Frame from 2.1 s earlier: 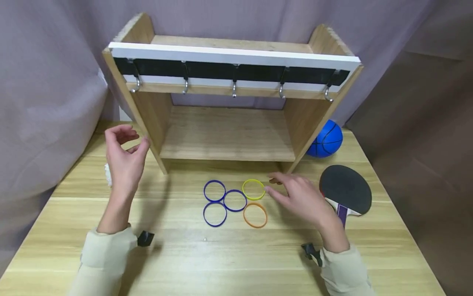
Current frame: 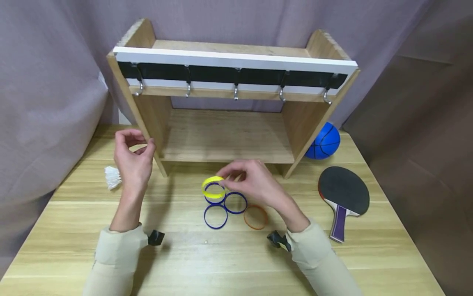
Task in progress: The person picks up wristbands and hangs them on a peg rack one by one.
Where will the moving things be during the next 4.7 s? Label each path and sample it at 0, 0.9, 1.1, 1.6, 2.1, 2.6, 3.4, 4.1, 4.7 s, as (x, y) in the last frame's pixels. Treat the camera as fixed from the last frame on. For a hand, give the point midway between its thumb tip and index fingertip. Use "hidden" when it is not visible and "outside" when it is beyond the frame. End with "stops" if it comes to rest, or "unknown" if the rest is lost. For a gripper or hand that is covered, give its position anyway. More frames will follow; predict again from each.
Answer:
yellow wristband: (214, 187) (146, 99) (146, 102) (147, 107) stops
blue wristband: (236, 203) (236, 203) (236, 203) (236, 203) (236, 203) (236, 203) (238, 201) (218, 191) (189, 103)
right hand: (228, 179) (180, 104) (178, 106) (177, 111) (224, 161) (262, 193) (256, 195) (237, 182) (219, 111)

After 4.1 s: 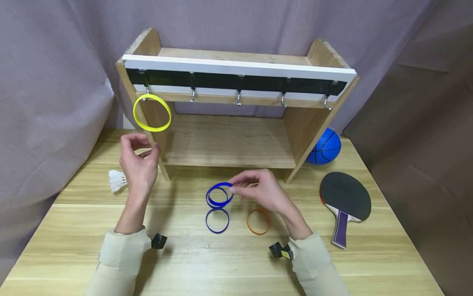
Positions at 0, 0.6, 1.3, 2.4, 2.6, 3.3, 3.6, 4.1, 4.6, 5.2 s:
blue wristband: (220, 194) (193, 108) (194, 112) stops
orange wristband: (259, 222) (259, 222) (259, 222) (259, 222) (259, 222) (258, 222) (259, 222) (253, 222) (239, 176) (241, 120)
right hand: (239, 186) (222, 116) (221, 119) (254, 189) (267, 205) (269, 211) (271, 210) (262, 210) (261, 166) (270, 114)

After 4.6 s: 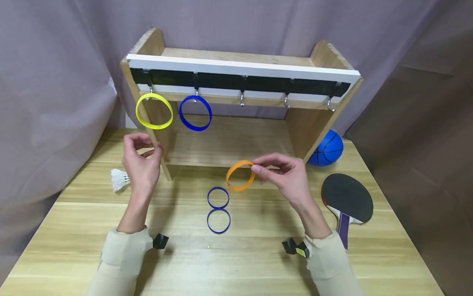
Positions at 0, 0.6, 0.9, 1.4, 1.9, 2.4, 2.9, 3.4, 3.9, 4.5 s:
orange wristband: (241, 176) (244, 121) (244, 113) (241, 115) stops
blue wristband: (218, 197) (218, 197) (218, 197) (218, 197) (218, 197) (218, 197) (218, 197) (222, 198) (234, 198) (283, 126)
right hand: (264, 166) (273, 115) (273, 114) (269, 114) (270, 117) (258, 149) (238, 196) (242, 195) (247, 189) (311, 129)

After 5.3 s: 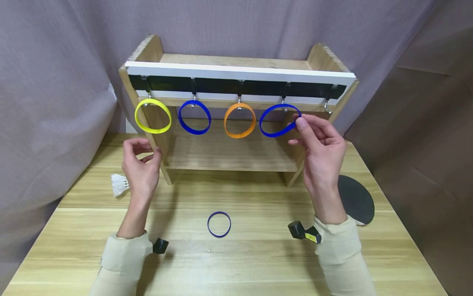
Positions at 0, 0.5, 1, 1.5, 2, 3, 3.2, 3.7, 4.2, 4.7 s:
blue wristband: (219, 224) (219, 224) (219, 224) (219, 224) (219, 224) (223, 223) (222, 224) (229, 218) (311, 139) (327, 118)
right hand: (309, 121) (306, 123) (307, 123) (314, 135) (249, 199) (237, 213) (235, 214) (242, 208) (339, 134) (357, 119)

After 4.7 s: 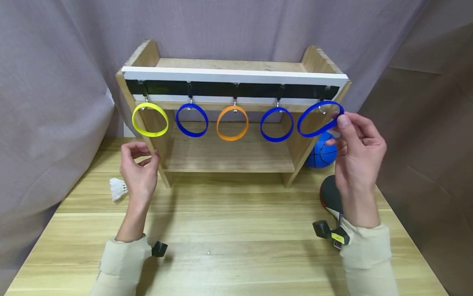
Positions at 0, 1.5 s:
right hand: (351, 119) (344, 126)

